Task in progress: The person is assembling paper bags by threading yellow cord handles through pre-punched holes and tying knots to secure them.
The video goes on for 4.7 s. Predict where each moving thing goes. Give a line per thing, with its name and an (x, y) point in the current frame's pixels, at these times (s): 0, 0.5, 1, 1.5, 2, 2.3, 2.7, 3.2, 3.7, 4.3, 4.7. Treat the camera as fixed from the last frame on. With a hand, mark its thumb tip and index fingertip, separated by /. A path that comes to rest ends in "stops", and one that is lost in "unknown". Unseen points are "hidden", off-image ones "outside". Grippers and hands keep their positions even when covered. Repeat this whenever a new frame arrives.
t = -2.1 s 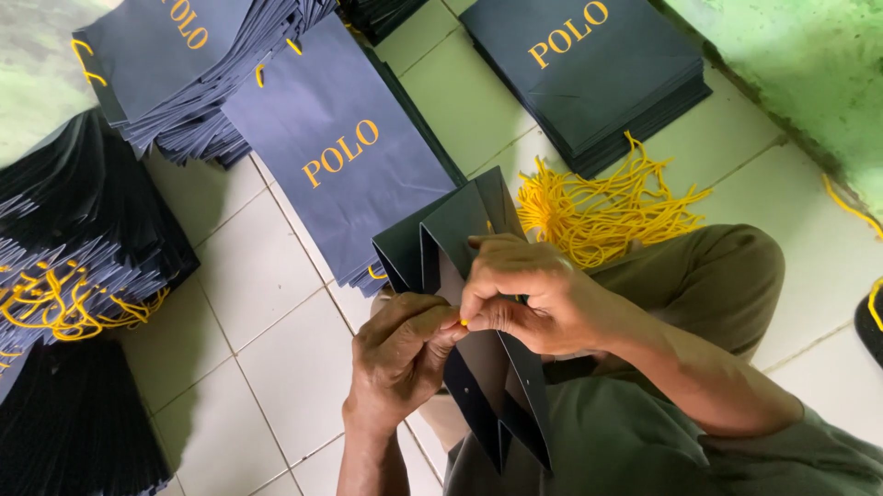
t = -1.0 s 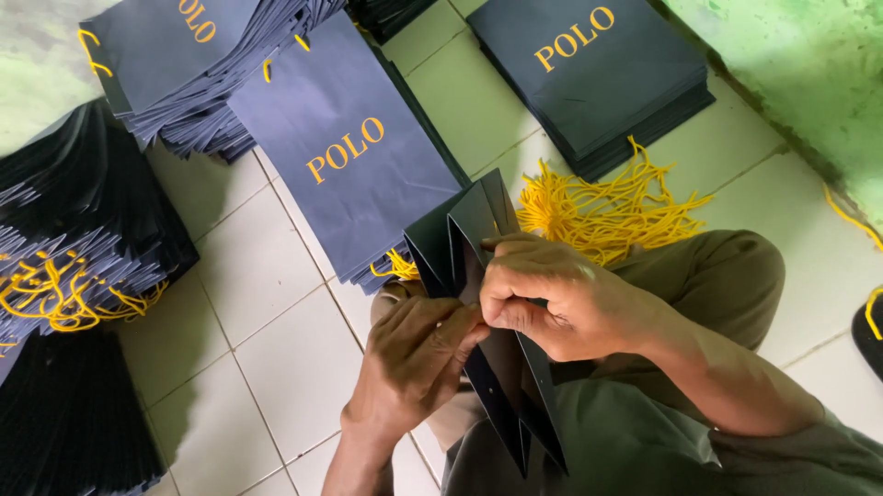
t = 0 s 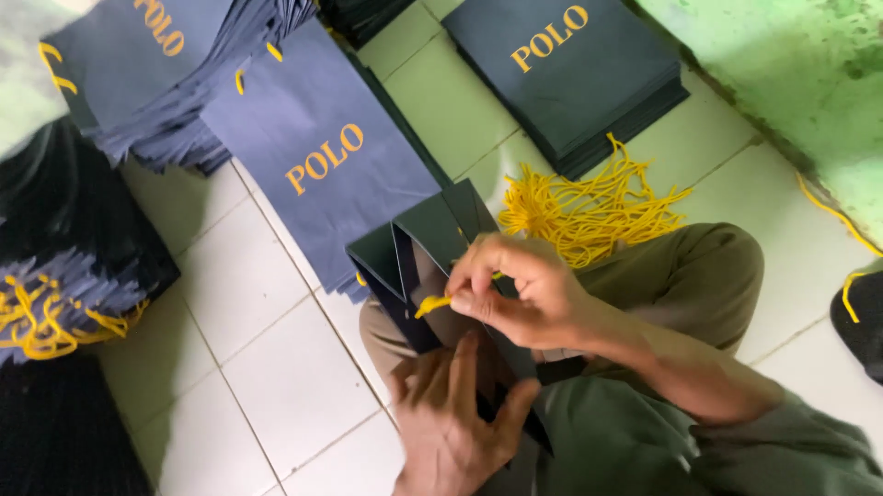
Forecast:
dark navy POLO paper bag: (448, 282) (441, 274) (451, 251) (465, 246) (467, 248) (463, 247) (461, 248) (469, 243) (472, 243) stops
yellow cord handle: (439, 302) (449, 275) (529, 249) (498, 264) (505, 247) (504, 241) (522, 241) (515, 240) (519, 244) (522, 238) (518, 236)
left hand: (531, 383)/(475, 341) (427, 346)/(416, 312) (427, 326)/(416, 291) (457, 331)/(461, 320) (478, 344)/(477, 329) (488, 346)/(484, 328) (492, 353)/(486, 333) (498, 356)/(496, 328) (499, 352)/(500, 324) (496, 327)/(504, 317) (498, 322)/(505, 312)
right hand: (462, 301)/(483, 291) (505, 305)/(494, 293) (660, 279)/(646, 258) (548, 357)/(539, 342) (502, 316)/(500, 310) (502, 317)/(499, 314) (509, 316)/(510, 315) (509, 313)/(514, 314) (508, 312)/(516, 312) (508, 300)/(519, 301) (514, 302)/(522, 304)

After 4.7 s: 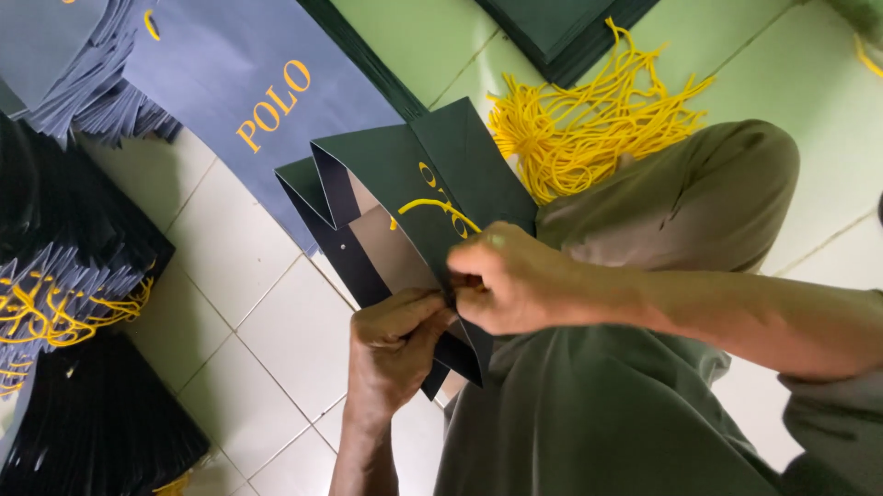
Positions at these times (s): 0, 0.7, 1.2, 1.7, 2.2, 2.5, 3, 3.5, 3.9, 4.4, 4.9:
dark navy POLO paper bag: (411, 231) (414, 239) (416, 237) (419, 240) (423, 233) (426, 229) (428, 233) (437, 224) (439, 235) (420, 244) (408, 232)
yellow cord handle: (459, 215) (466, 212) (464, 217) (472, 218) (472, 212) (481, 206) (480, 208) (496, 195) (489, 200) (459, 205) (457, 190)
left hand: (450, 317)/(455, 306) (453, 305)/(453, 303) (450, 308)/(453, 315) (452, 313)/(460, 308) (452, 304)/(451, 303) (462, 306)/(464, 294) (462, 302)/(464, 304) (468, 303)/(468, 292) (425, 310)/(422, 294) (436, 290)/(428, 297) (449, 309)/(431, 286)
right hand: (463, 295)/(473, 295) (472, 287)/(470, 291) (472, 295)/(456, 299) (477, 299)/(453, 292) (491, 288)/(461, 268) (494, 282)/(469, 258) (503, 277)/(483, 259) (490, 282)/(479, 275) (483, 284)/(485, 280) (459, 286)/(436, 274) (450, 291)/(438, 287)

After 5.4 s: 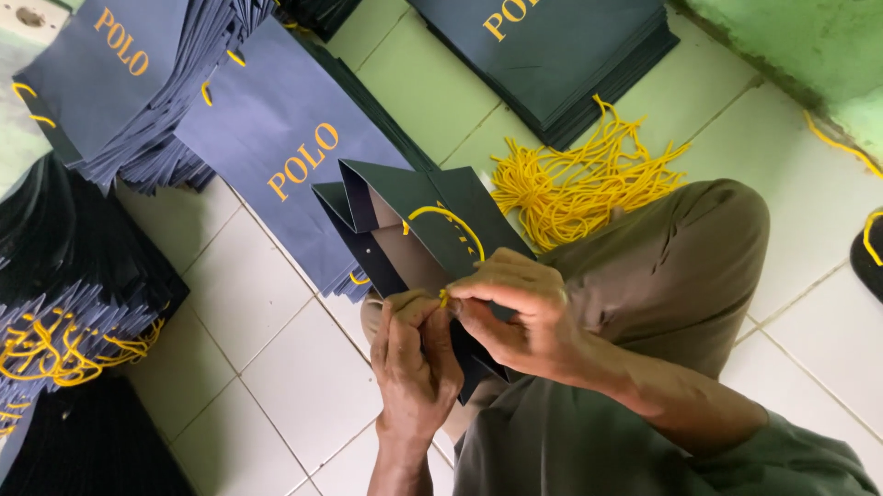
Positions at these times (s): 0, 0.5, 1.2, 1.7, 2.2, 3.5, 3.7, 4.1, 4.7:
dark navy POLO paper bag: (425, 262) (419, 268) (425, 270) (427, 265) (427, 276) (433, 263) (432, 271) (435, 270) (441, 274)
yellow cord handle: (465, 226) (450, 240) (463, 233) (466, 228) (470, 234) (476, 236) (474, 246) (460, 259) (532, 231)
left hand: (445, 310)/(440, 308) (455, 317)/(450, 317) (458, 331)/(449, 331) (474, 360)/(432, 301) (466, 352)/(455, 343) (474, 352)/(459, 334) (434, 316)/(371, 274) (429, 321)/(437, 303) (403, 326)/(414, 331)
right hand: (460, 305)/(449, 293) (464, 319)/(465, 322) (462, 337)/(466, 327) (479, 324)/(479, 324) (481, 336)/(499, 334) (499, 332)/(515, 324) (493, 338)/(501, 329) (477, 328)/(463, 305) (546, 237)/(543, 235)

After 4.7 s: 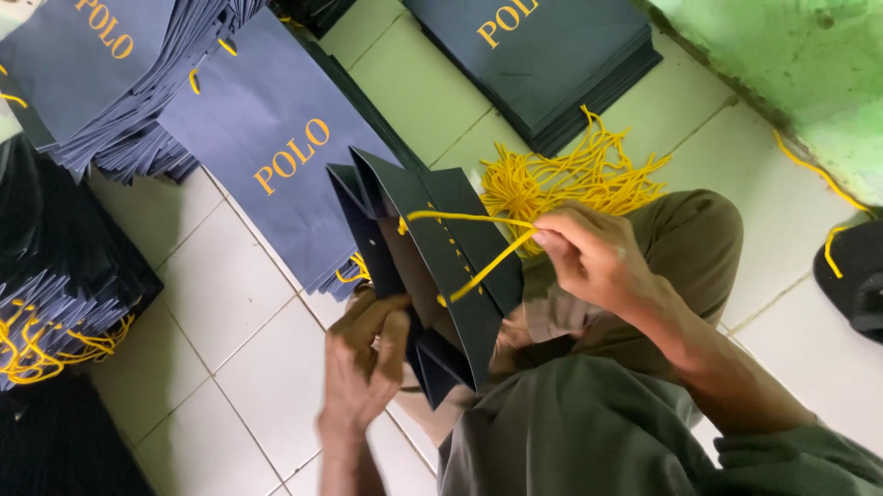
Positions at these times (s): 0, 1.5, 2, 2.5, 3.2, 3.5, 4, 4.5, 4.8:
dark navy POLO paper bag: (439, 269) (347, 217) (391, 246) (405, 265) (392, 286) (393, 285) (393, 292) stops
yellow cord handle: (531, 227) (264, 215) (308, 242) (334, 291) (330, 325) (336, 339) (341, 351) (347, 352) (354, 355)
yellow cord handle: hidden (514, 211) (540, 159) (371, 342) (408, 308) (403, 330) (400, 341) (406, 342) (443, 318)
left hand: (400, 319)/(410, 325) (312, 291)/(288, 290) (392, 309)/(359, 257) (425, 338)/(420, 324) (410, 363)/(360, 336) (406, 366)/(397, 338) (415, 373)/(407, 343) (432, 379)/(410, 340) (441, 383)/(423, 348)
right hand: (544, 234)/(542, 231) (523, 219)/(530, 213) (544, 193)/(550, 196) (452, 339)/(456, 331) (425, 315)/(403, 303) (424, 325)/(403, 321) (414, 335)/(404, 332) (415, 337)/(416, 340) (429, 339)/(445, 340)

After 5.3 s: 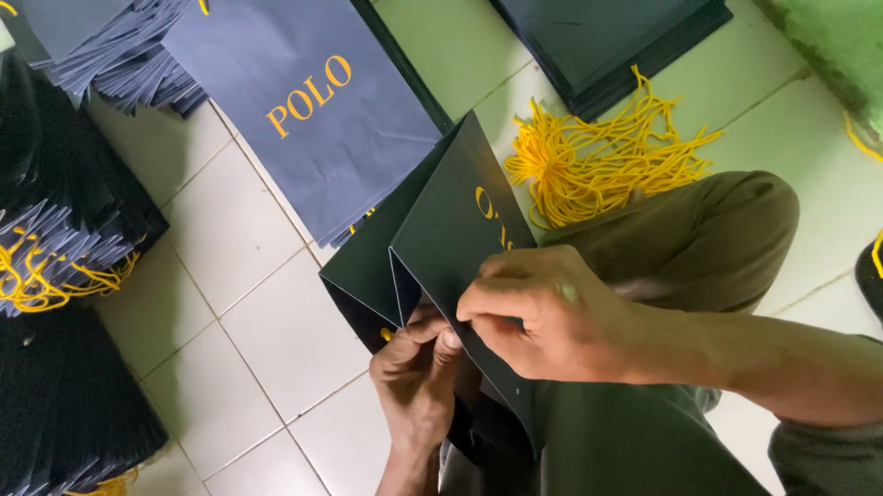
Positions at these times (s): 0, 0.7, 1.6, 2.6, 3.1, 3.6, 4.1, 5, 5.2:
dark navy POLO paper bag: (439, 282) (448, 290) (440, 307) stops
yellow cord handle: (386, 335) (388, 333) hidden hidden (445, 405) (445, 413) (439, 421) stops
yellow cord handle: (480, 310) (458, 322) (435, 327) (426, 321) (426, 321) (436, 330) (426, 346) (440, 334) (443, 332)
left hand: (461, 338)/(464, 324) (450, 327)/(455, 323) (446, 333)/(437, 343) (429, 322)/(418, 331) (426, 311)/(407, 325) (450, 331)/(442, 328) (440, 339)/(426, 345) (465, 347)/(449, 328) (448, 338)/(436, 329)
right hand: (476, 313)/(468, 316) (481, 325)/(468, 310) (459, 346)/(444, 348) (436, 323)/(425, 311) (439, 317)/(432, 319) (442, 331)/(456, 332) (432, 352)/(440, 341) (457, 326)/(460, 337) (457, 326)/(466, 336)

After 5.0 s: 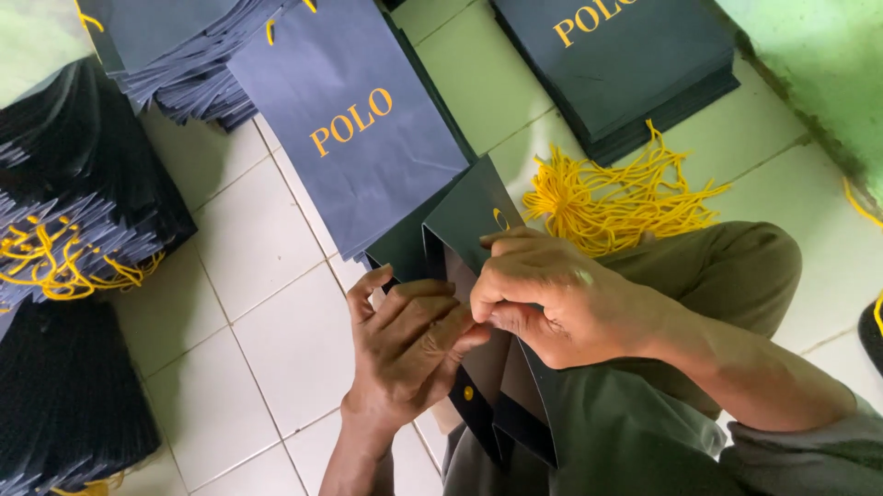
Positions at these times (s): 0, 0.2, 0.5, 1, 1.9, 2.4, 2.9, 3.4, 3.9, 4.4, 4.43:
dark navy POLO paper bag: (473, 296) (470, 295) (470, 292) (473, 289) (461, 254) (475, 239) (485, 236) stops
yellow cord handle: (468, 393) (466, 391) (469, 386) (464, 380) (376, 251) (392, 231) (409, 234) (408, 232) (416, 238) stops
yellow cord handle: (472, 318) (475, 316) (473, 316) (467, 304) (526, 251) (540, 248) (529, 241) (537, 226) stops
left hand: (492, 334)/(479, 315) (477, 325)/(466, 315) (459, 322)/(458, 317) (458, 312)/(449, 299) (424, 316)/(429, 312) (466, 317)/(444, 264) (519, 334)/(508, 314) (511, 325)/(509, 318) (517, 338)/(504, 309) (525, 348)/(515, 318) (525, 349)/(516, 318)
right hand: (488, 311)/(492, 316) (488, 310)/(498, 315) (493, 314)/(514, 319) (489, 299)/(524, 295) (619, 269)/(611, 251) (635, 321)/(625, 308) (527, 320)/(531, 301) (524, 312)/(515, 306) (528, 316)/(531, 309) stops

